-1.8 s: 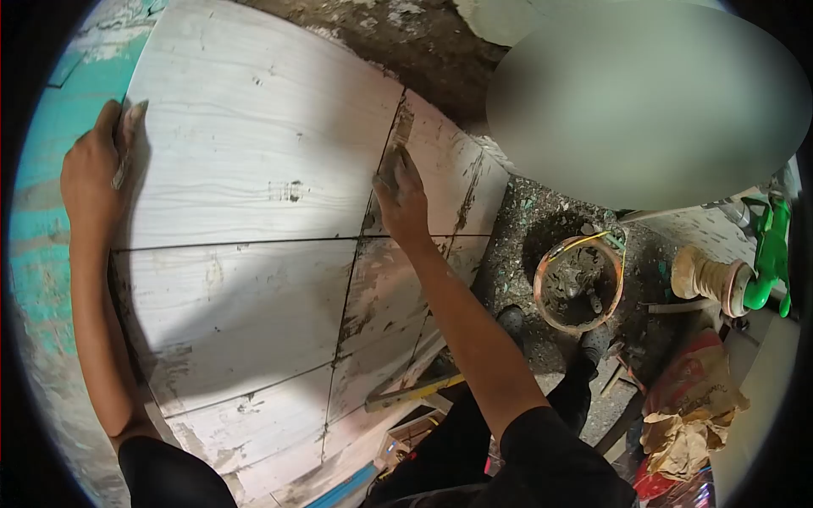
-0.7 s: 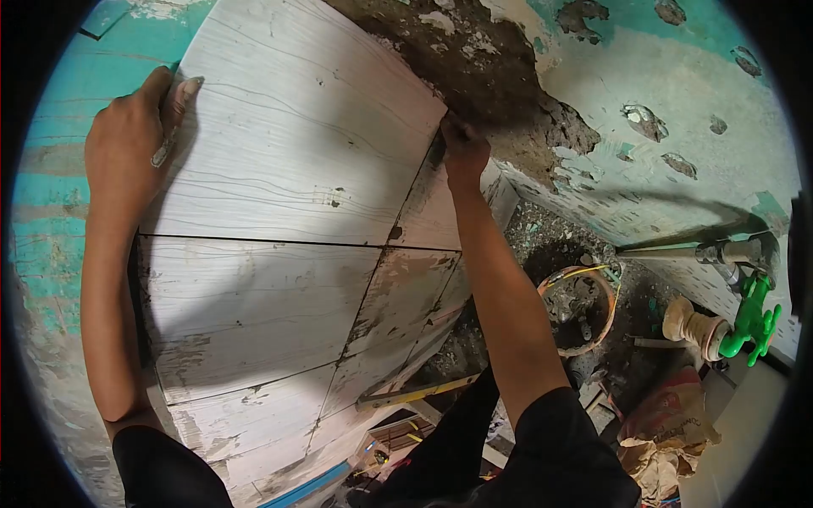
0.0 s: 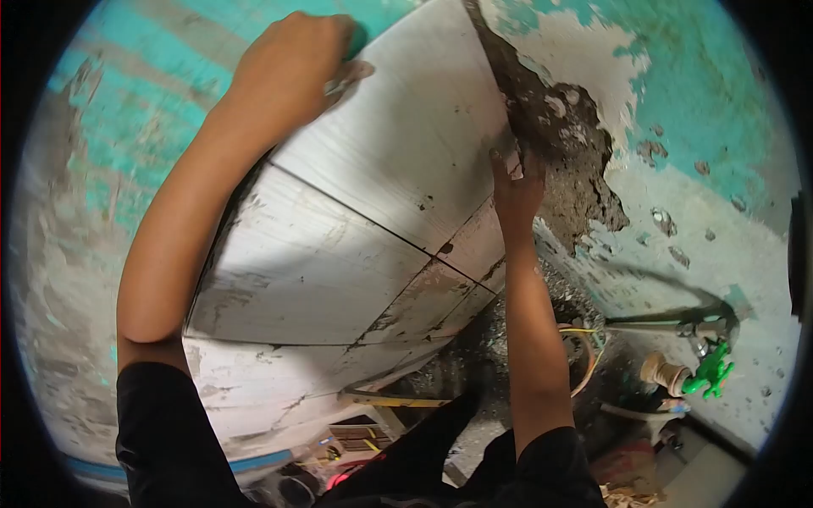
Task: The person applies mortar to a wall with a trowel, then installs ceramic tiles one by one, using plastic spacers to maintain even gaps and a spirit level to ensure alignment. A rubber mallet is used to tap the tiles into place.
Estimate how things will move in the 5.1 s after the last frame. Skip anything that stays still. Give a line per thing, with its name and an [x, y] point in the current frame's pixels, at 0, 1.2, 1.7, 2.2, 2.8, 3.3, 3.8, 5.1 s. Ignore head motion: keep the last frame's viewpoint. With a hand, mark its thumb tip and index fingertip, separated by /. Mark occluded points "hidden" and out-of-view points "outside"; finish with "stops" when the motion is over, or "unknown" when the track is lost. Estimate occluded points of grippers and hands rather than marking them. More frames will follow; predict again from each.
white wood-grain ceramic tile: [409, 140] [365, 152] [372, 156] [407, 144] [397, 130] [394, 127] [392, 126] [424, 136]
left hand: [374, 61]/[334, 54] [265, 166]/[262, 170] [258, 164]/[260, 163] [223, 254]/[226, 250] [315, 72]/[320, 83] [329, 74]/[326, 74] [335, 87]/[324, 79] [345, 141]/[329, 122]
right hand: [489, 154]/[520, 138] [417, 26]/outside [412, 33]/outside [397, 126]/[462, 67] [402, 139]/[474, 87] [498, 105]/[519, 110] [490, 86]/[506, 94] [407, 70]/[479, 74]

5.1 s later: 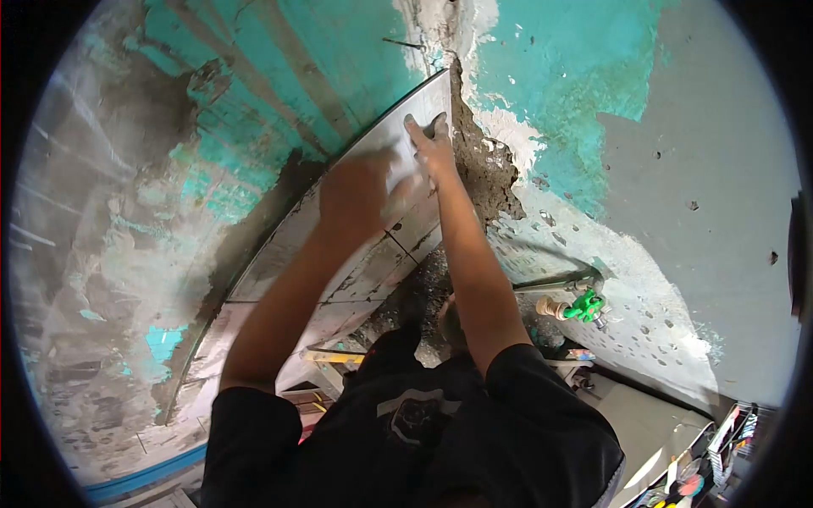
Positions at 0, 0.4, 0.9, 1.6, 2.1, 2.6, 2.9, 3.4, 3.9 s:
white wood-grain ceramic tile: [406, 159] [388, 169] [383, 168] [402, 174] [412, 186] [408, 195] [419, 188] [383, 156] [393, 168]
left hand: [404, 182]/[392, 167] [391, 267]/[394, 271] [396, 244]/[404, 246] [403, 236]/[408, 230] [377, 181]/[372, 148] [364, 177]/[385, 127] [362, 174]/[385, 123] [358, 158]/[382, 117] [368, 168]/[390, 128]
right hand: [408, 120]/[444, 119] [404, 108]/[419, 120] [386, 107]/[414, 115] [389, 107]/[403, 108] [428, 243]/[428, 243] [454, 339]/[456, 340] [474, 395]/[473, 400] [473, 389]/[478, 392] [479, 400]/[488, 405]

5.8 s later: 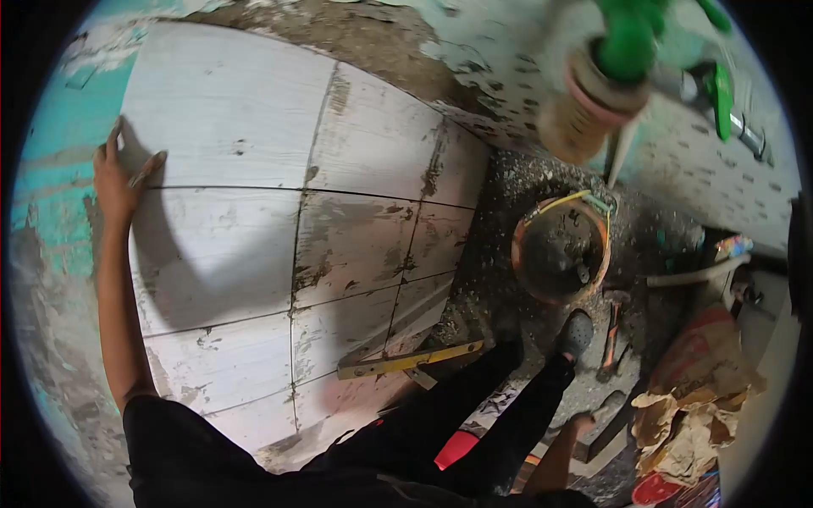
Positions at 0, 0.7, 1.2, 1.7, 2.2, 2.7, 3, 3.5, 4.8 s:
white wood-grain ceramic tile: [226, 112] [219, 134] [223, 141] [220, 126] [225, 116] stops
rubber mallet with wooden handle: [605, 410] [375, 163] [339, 151] [300, 147] [293, 150] [300, 145] [297, 146] [297, 159] [346, 154]
left hand: [151, 153]/[118, 120] [151, 138]/[114, 113] [144, 140]/[108, 116] [139, 140]/[106, 119] [146, 136]/[111, 120] stops
right hand: [585, 412]/[587, 416] [362, 184]/[367, 167] [328, 164]/[331, 152] [290, 168]/[298, 160] [278, 170]/[293, 162] [283, 164]/[299, 156] [280, 163]/[296, 156] [282, 174]/[296, 171] [327, 170]/[336, 163]

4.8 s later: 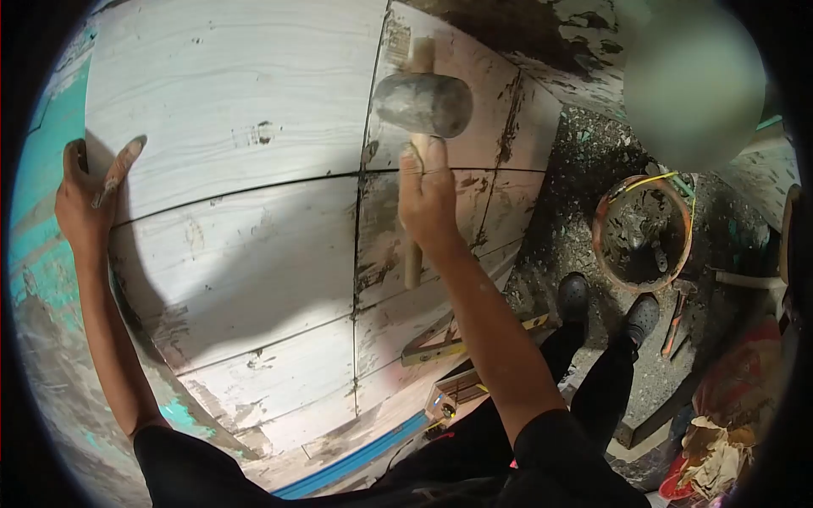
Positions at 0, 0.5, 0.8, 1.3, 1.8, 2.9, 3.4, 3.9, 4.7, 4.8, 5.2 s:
white wood-grain ceramic tile: [235, 95] [232, 109] [262, 99] [233, 114] [228, 105] [200, 133] [204, 136] [208, 132] [217, 149] [222, 149] [283, 148]
rubber mallet with wooden handle: [420, 127] [433, 116] [563, 252] [677, 334] hidden hidden hidden hidden hidden hidden [688, 352]
left hand: [129, 149]/[78, 145] [110, 136]/[79, 146] [108, 124]/[87, 178] [91, 144]/[76, 149] [92, 143]/[87, 165] [82, 141]/[82, 160] [87, 140]/[88, 178] [86, 129]/[86, 177] [130, 82]/[101, 130] [179, 71]/[148, 122] [580, 239]/[562, 261]
right hand: [398, 154]/[408, 142] [424, 136]/[426, 136] [555, 270]/[559, 267] [668, 343]/[677, 338] [650, 262]/[655, 255] [322, 48]/[373, 1] [305, 50]/[371, 2] [301, 43]/[364, 11] [302, 39]/[362, 10] [305, 41]/[360, 5] [478, 166]/[492, 155]

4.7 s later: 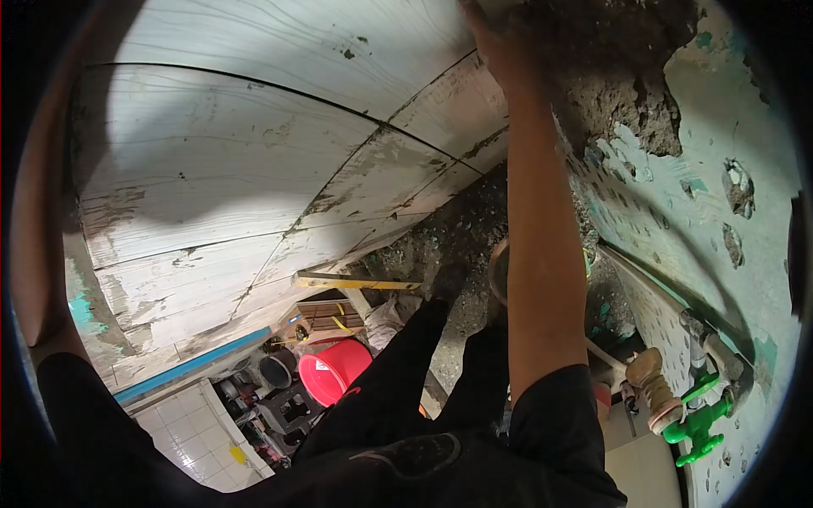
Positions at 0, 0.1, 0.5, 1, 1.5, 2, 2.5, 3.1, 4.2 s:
white wood-grain ceramic tile: [305, 32] [310, 34] [311, 40] hidden hidden hidden [308, 7] [315, 18] [325, 26]
small stone chip used as a spacer: hidden hidden hidden hidden [523, 185] [510, 183] [419, 122] [402, 114] [397, 118]
right hand: outside/[508, 9] outside/[512, 5] [467, 169]/[481, 167] [499, 199]/[502, 200] [518, 185]/[524, 185] [512, 182]/[514, 182] [418, 130]/[422, 119] [405, 122]/[413, 112] [381, 137]/[406, 118]

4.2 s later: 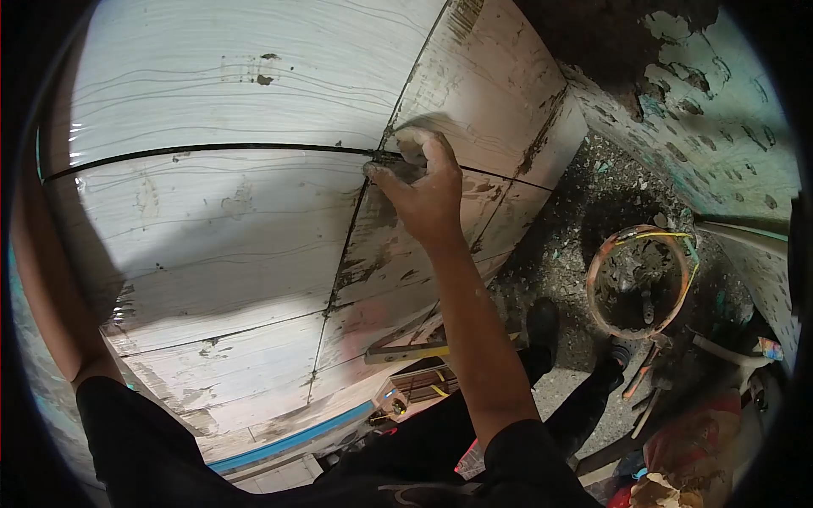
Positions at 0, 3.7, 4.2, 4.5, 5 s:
white wood-grain ceramic tile: [235, 70] [193, 35] [179, 45] [188, 45] [93, 49]
right hand: [375, 170]/[399, 137] [389, 122]/[423, 75] [364, 151]/[398, 101] [369, 152]/[396, 100] [265, 87]/[307, 2]

